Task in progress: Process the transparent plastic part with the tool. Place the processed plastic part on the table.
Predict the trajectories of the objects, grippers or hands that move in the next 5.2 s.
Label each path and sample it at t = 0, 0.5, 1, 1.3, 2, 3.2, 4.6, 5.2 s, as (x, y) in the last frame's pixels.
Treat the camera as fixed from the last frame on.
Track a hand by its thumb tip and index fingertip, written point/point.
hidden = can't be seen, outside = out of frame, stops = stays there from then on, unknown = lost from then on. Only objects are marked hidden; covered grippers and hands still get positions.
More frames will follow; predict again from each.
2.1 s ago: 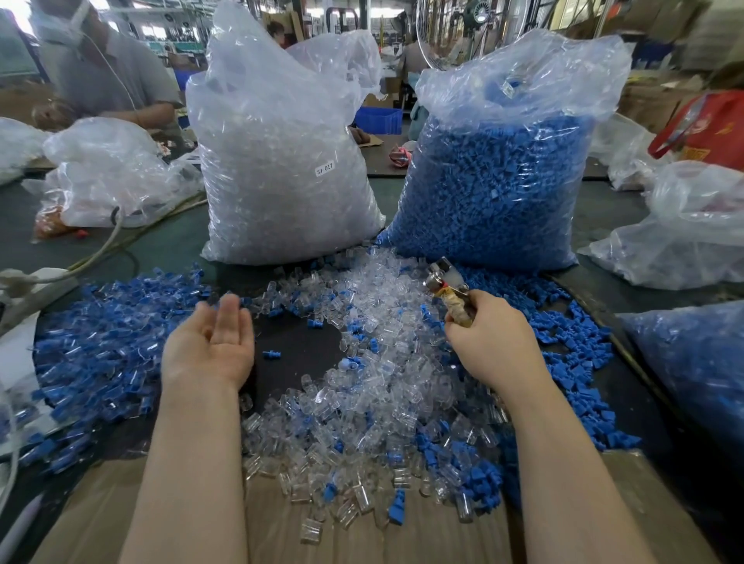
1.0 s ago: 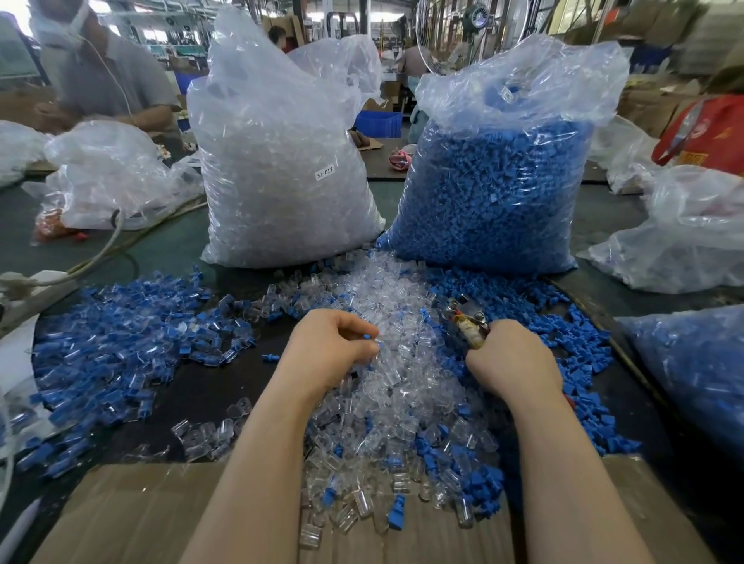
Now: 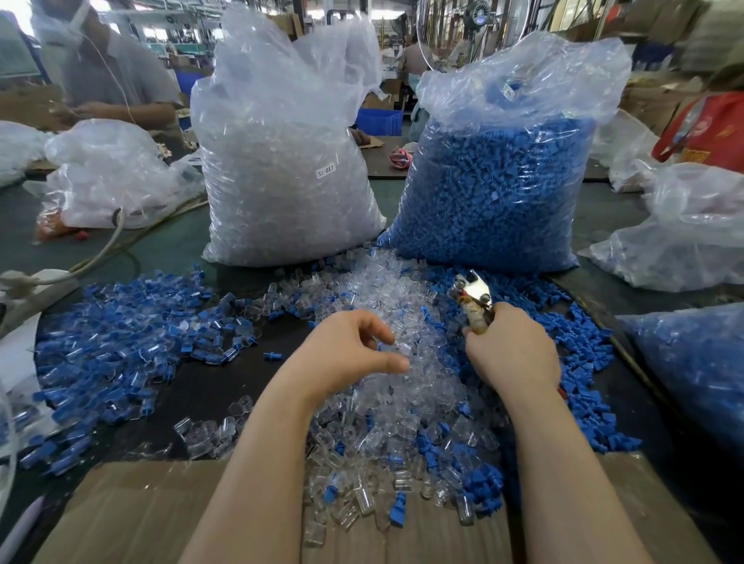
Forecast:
metal pliers with taped handle: (473, 305) (474, 282) (472, 266) (456, 264) (446, 266) (431, 272) (424, 310) (458, 298)
small transparent plastic part: hidden hidden (405, 305) (396, 296) (402, 298) (405, 289) (395, 291) hidden
small blue plastic insert: hidden hidden (436, 289) (421, 290) (414, 290) (411, 289) (397, 287) hidden
left hand: (412, 362)/(396, 345) (400, 340)/(399, 338) (407, 316)/(404, 300) (392, 292)/(394, 293) (400, 302)/(395, 295) (412, 295)/(407, 287) (394, 296)/(393, 287) (251, 296)/(248, 296)
right hand: (470, 325)/(486, 328) (464, 302)/(472, 307) (443, 290)/(447, 294) (426, 289)/(434, 296) (417, 291)/(426, 298) (414, 296)/(416, 298) (434, 345)/(419, 341) (459, 320)/(463, 323)

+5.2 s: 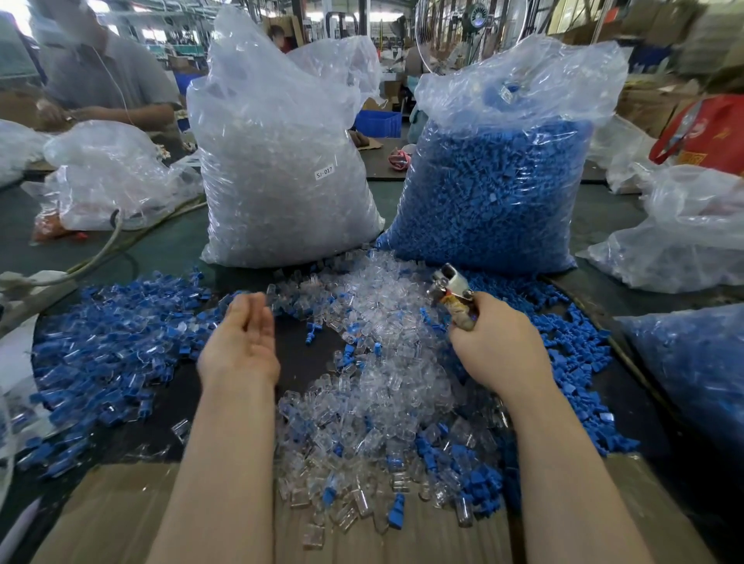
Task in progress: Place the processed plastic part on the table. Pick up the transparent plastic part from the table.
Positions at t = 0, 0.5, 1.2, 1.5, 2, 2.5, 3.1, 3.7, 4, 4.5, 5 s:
metal pliers with taped handle: (456, 299) (491, 324) (480, 318) (473, 302) (461, 290) (451, 281) (449, 266) (449, 265) (444, 266) (437, 279) (423, 303)
small transparent plastic part: hidden hidden hidden hidden (358, 323) (368, 296) (404, 293) (408, 286) (409, 285) (398, 288) (393, 286)
small blue plastic insert: hidden hidden hidden hidden hidden hidden (414, 286) (416, 282) (415, 283) (402, 286) (396, 282)
left hand: (248, 297)/(246, 297) (199, 313)/(206, 305) (351, 363)/(349, 357) (347, 367)/(354, 367) (353, 322)/(361, 330) (368, 301)/(369, 287) (406, 300)/(399, 289) (416, 293)/(408, 286) (417, 293)/(409, 285) (401, 290)/(397, 287) (393, 291)/(392, 284)
right hand: (457, 321)/(461, 324) (490, 351)/(507, 351) (484, 343)/(498, 340) (478, 324)/(487, 326) (450, 309)/(466, 306) (435, 302)/(435, 303) (420, 288)/(426, 290) (421, 282)/(429, 290) (419, 284)/(427, 291) (422, 306)/(418, 297) (414, 330)/(409, 322)

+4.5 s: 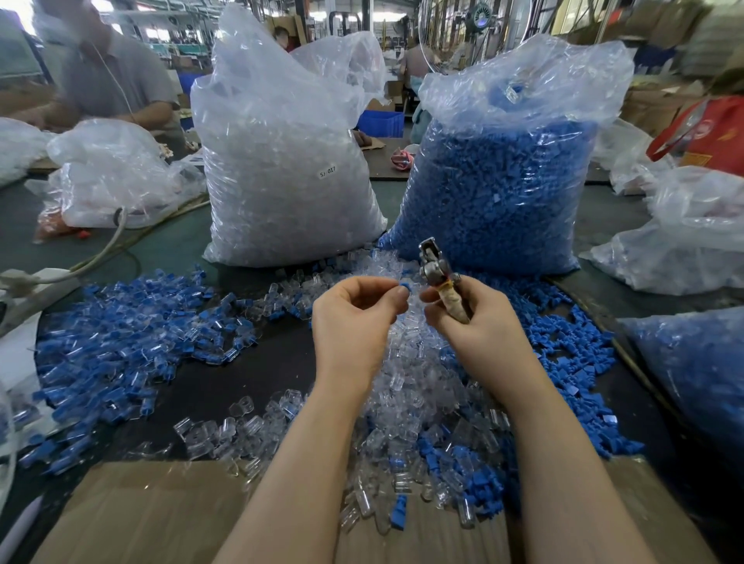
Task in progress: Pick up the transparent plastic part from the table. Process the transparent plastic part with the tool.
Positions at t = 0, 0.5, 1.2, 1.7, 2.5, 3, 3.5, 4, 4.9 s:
metal pliers with taped handle: (441, 279) (427, 303) (424, 307) (497, 312) (483, 320) (483, 320) (468, 294) (464, 279) (454, 270)
small transparent plastic part: hidden hidden hidden hidden hidden hidden (387, 303) (388, 300) (406, 296)
left hand: (404, 290)/(401, 287) (397, 291)/(395, 284) (388, 291)/(391, 285) (209, 320)/(207, 312) (331, 336)/(337, 313) (355, 342)/(350, 342) (379, 302)/(385, 294) (385, 301)/(391, 296) (405, 299)/(401, 296)
right hand: (426, 306)/(421, 298) (417, 330)/(412, 322) (426, 336)/(418, 334) (495, 338)/(511, 340) (487, 347)/(499, 342) (489, 349)/(500, 352) (456, 308)/(462, 316) (446, 296)/(454, 305) (422, 289)/(432, 296)

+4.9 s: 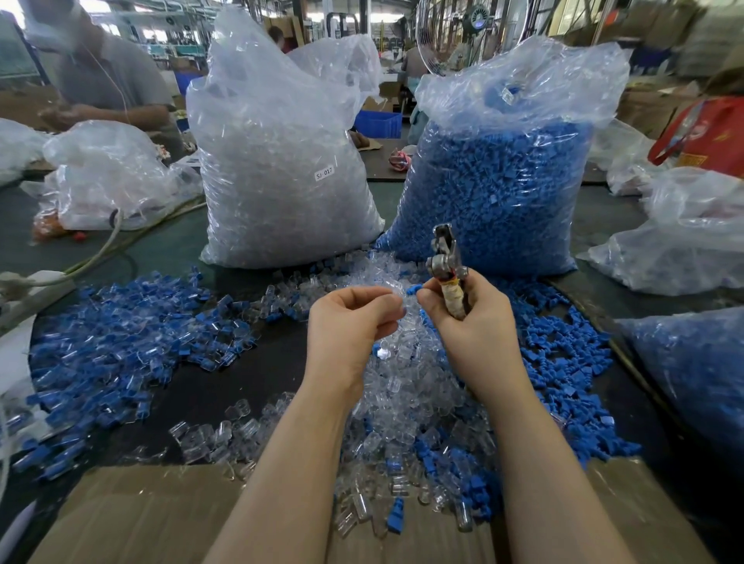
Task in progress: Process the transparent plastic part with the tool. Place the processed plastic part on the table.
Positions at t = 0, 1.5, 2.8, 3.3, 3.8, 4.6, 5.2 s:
metal pliers with taped handle: (449, 271) (425, 303) (470, 311) (473, 329) (470, 329) (509, 316) (486, 314)
small blue plastic insert: (414, 288) (398, 282) hidden hidden hidden hidden hidden
small transparent plastic part: hidden hidden hidden hidden (324, 369) (360, 319) (371, 315)
left hand: (400, 300)/(397, 297) (389, 288)/(389, 285) (227, 311)/(230, 310) (200, 309)/(193, 304) (318, 372)/(332, 356) (359, 319)/(354, 321) (369, 315)/(366, 315)
right hand: (418, 290)/(427, 297) (413, 330)/(408, 320) (467, 329)/(480, 334) (480, 352)/(491, 346) (471, 348)/(482, 346) (508, 348)/(534, 337) (490, 342)/(502, 345)

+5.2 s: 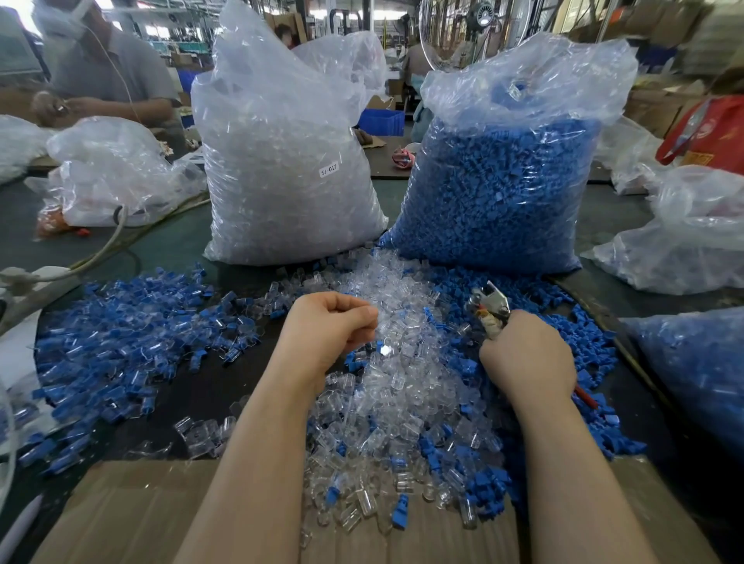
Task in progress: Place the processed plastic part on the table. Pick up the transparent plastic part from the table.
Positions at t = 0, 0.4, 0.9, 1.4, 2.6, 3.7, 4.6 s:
metal pliers with taped handle: (491, 312) (446, 271) (429, 282) (443, 274) (441, 293) (427, 303) (499, 325)
small transparent plastic part: (377, 312) (404, 300) (401, 299) (407, 291) (398, 282) (398, 286) hidden
small blue plastic insert: hidden hidden (407, 297) (414, 292) (401, 278) (401, 283) hidden
left hand: (375, 312)/(371, 312) (399, 300)/(399, 300) (399, 304)/(399, 301) (405, 298)/(404, 291) (397, 286)/(395, 280) (390, 288)/(390, 281) (302, 299)/(303, 293)
right hand: (494, 339)/(506, 342) (415, 300)/(428, 298) (409, 309)/(408, 298) (417, 300)/(422, 294) (428, 316)/(427, 313) (424, 323)/(428, 328) (496, 356)/(510, 359)

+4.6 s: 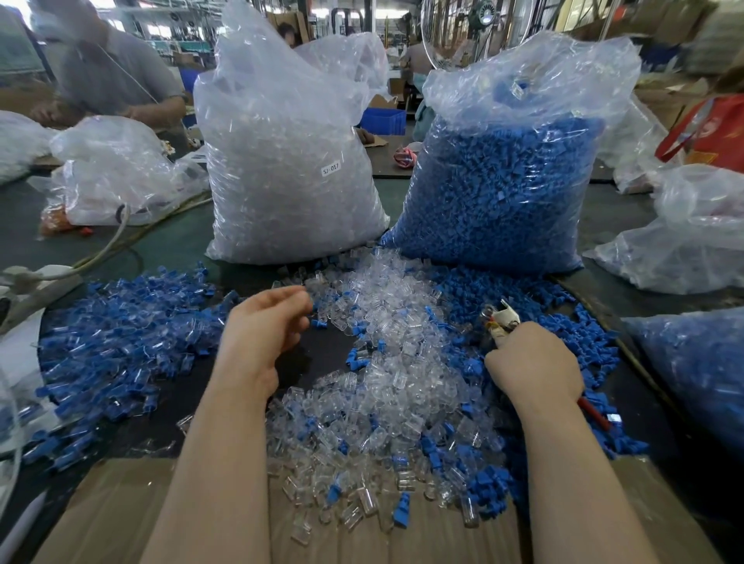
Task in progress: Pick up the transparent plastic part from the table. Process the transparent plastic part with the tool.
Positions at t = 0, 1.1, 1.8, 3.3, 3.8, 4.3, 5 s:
metal pliers with taped handle: (500, 324) (493, 302) (480, 284) (445, 272) (438, 277) (433, 297) (430, 299)
small transparent plastic part: hidden hidden (395, 320) (412, 284) stops
left hand: (304, 298)/(305, 292) (371, 337)/(371, 336) (405, 327)/(396, 309) (415, 294)/(411, 289) (411, 290)/(406, 293) (404, 285)/(403, 284) (401, 286)/(402, 285)
right hand: (498, 355)/(511, 359) (495, 322)/(505, 326) (463, 294)/(476, 303) (421, 286)/(430, 295) (422, 292)/(421, 296) (416, 314)/(425, 316) (430, 322)/(426, 323)

